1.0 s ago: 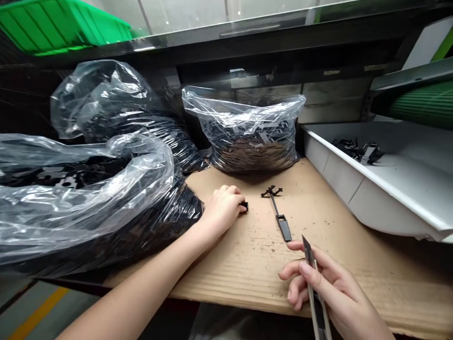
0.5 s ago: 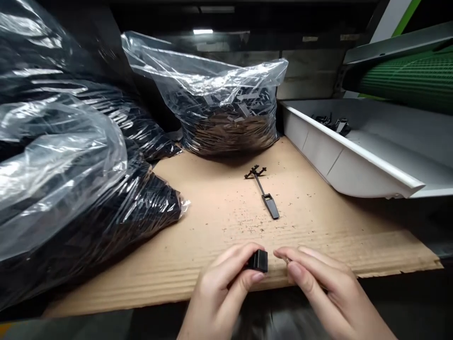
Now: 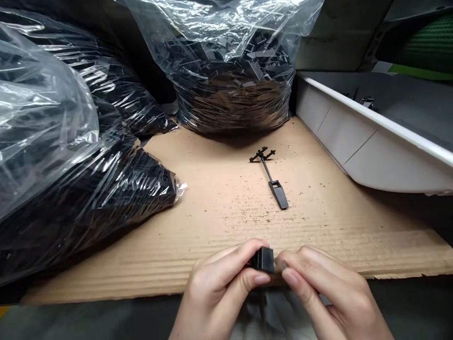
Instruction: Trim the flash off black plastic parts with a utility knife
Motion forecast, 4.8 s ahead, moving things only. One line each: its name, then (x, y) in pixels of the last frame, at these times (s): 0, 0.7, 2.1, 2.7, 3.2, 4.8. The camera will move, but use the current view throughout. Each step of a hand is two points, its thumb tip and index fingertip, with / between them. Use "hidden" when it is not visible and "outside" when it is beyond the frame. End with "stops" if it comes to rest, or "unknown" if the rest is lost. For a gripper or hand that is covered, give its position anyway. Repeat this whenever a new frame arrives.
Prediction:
utility knife with cream handle: (281, 267) (282, 256) (278, 250) (272, 263) (287, 254) (302, 271)
black plastic block part: (263, 260) (264, 259) (255, 250) (253, 256) (259, 259) hidden
left hand: (265, 273)/(277, 258) (266, 264)/(283, 249) (258, 256)/(262, 245) (259, 264)/(268, 264) (251, 263)/(266, 249) unknown
right hand: (288, 272)/(273, 271) (287, 259)/(287, 285) (289, 263)/(279, 253) (273, 264)/(277, 294) (285, 259)/(284, 281) (289, 254)/(268, 246)

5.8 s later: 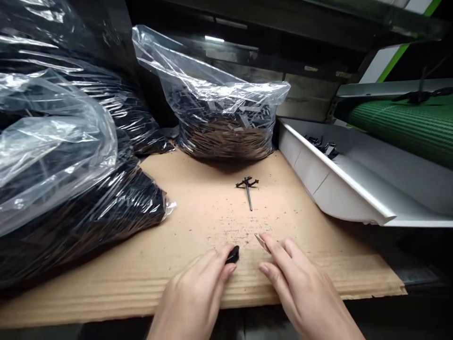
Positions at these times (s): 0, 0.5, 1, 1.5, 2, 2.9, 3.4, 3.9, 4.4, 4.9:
utility knife with cream handle: (265, 246) (251, 263) (251, 263) (258, 253) (266, 274) (258, 268) (253, 265) (264, 278) (248, 276) (246, 280)
flat tapered black plastic part: (233, 255) (234, 261) (234, 259) (233, 262) (236, 278) (240, 259) (239, 261) (234, 273) (228, 278) (227, 279)
left hand: (229, 273)/(235, 248) (229, 273)/(238, 265) (229, 275)/(237, 265) (230, 274)/(239, 265) (231, 286)/(247, 291) (238, 264)/(248, 260) (238, 263)/(251, 261) (230, 259)/(239, 287) (227, 261)/(234, 289) (227, 263)/(237, 285)
right hand: (269, 263)/(257, 240) (259, 269)/(251, 276) (260, 271)/(256, 284) (262, 261)/(254, 260) (240, 256)/(229, 262) (268, 278)/(254, 266) (260, 276)/(248, 268) (271, 285)/(259, 289) (255, 281)/(244, 285) (256, 291)/(243, 295)

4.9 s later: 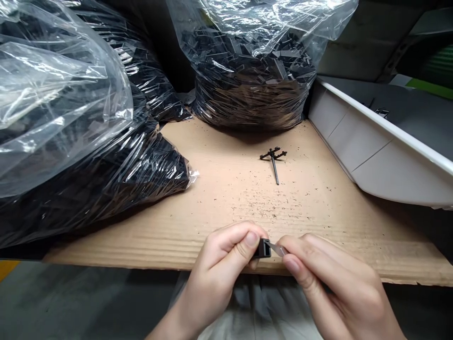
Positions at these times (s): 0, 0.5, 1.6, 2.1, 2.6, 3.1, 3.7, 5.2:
utility knife with cream handle: (280, 250) (299, 245) (288, 239) (283, 245) (331, 297) (296, 246) (283, 249) (279, 256)
flat tapered black plastic part: (263, 248) (265, 251) (265, 237) (266, 239) (274, 239) (267, 248) (266, 246) (266, 250)
left hand: (260, 232)/(270, 254) (262, 233)/(267, 261) (264, 239)/(279, 239) (258, 243)/(279, 237) (260, 248)/(284, 237) (265, 248)/(276, 253) (263, 251)/(279, 249) (258, 248)/(277, 256)
right hand: (292, 262)/(277, 264) (304, 247)/(299, 266) (294, 255)/(281, 246) (286, 255)/(288, 289) (299, 245)/(295, 272) (302, 264)/(289, 239) (293, 266)/(279, 238) (288, 267)/(274, 254)

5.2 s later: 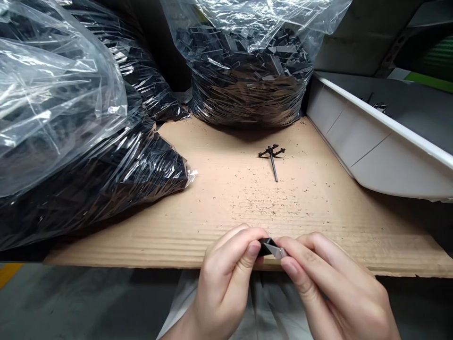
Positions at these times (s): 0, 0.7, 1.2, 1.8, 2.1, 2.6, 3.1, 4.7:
utility knife with cream handle: (278, 252) (294, 250) (292, 250) (341, 281) (345, 279) hidden hidden (348, 270)
flat tapered black plastic part: (265, 246) (265, 236) (267, 237) (273, 238) (269, 240) (263, 254) hidden hidden
clear bag of flat black parts: (250, 66) (250, 66) (250, 66) (250, 66) (250, 66) (250, 66) (250, 66) (245, 57)
left hand: (257, 245)/(276, 252) (262, 242)/(282, 232) (259, 245)/(280, 230) (258, 250)/(284, 233) (260, 247)/(284, 241) (259, 242)/(278, 251) unknown
right hand: (288, 263)/(274, 250) (303, 257)/(290, 262) (297, 256)/(297, 282) (304, 237)/(304, 260) (298, 232)/(289, 228) (278, 228)/(280, 239) (281, 208)/(270, 203) unknown

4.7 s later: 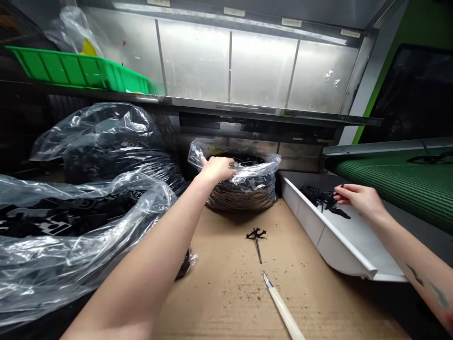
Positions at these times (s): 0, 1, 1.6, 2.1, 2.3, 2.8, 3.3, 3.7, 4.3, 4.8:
utility knife with cream handle: (283, 310) (283, 310) (273, 290) (285, 308) (270, 306) (266, 307) (269, 298) (265, 333) (272, 299) (272, 303)
black plastic sprue: hidden (247, 269) (264, 233) stops
black plastic block part: hidden (223, 300) (231, 312) (255, 313) (252, 309) (255, 316) (255, 319) (257, 317) (260, 328) (253, 303)
left hand: (238, 168)/(235, 162) (223, 313)/(224, 293) (230, 320)/(234, 304) (255, 317)/(257, 300) (256, 316)/(259, 305) (256, 328)/(263, 303) (251, 331)/(262, 305) (252, 333)/(261, 304) (259, 335)/(267, 310) (255, 309)/(250, 295)

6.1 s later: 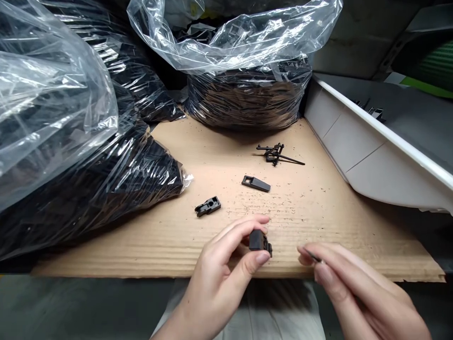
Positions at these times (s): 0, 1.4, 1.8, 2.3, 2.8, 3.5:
utility knife with cream handle: (313, 257) (291, 246) (284, 243) (282, 243) (280, 253) (281, 265)
black plastic block part: (259, 242) (261, 237) (261, 240) (262, 243) (263, 250) (266, 256)
left hand: (268, 249)/(274, 236) (263, 244)/(264, 220) (263, 250)/(273, 246) (262, 249)/(275, 247) (261, 255)/(277, 255) (261, 260)/(283, 258)
right hand: (312, 268)/(295, 254) (300, 259)/(290, 248) (295, 256)/(281, 243) (291, 257)/(278, 250) (282, 258)/(287, 291) (279, 264)/(279, 294)

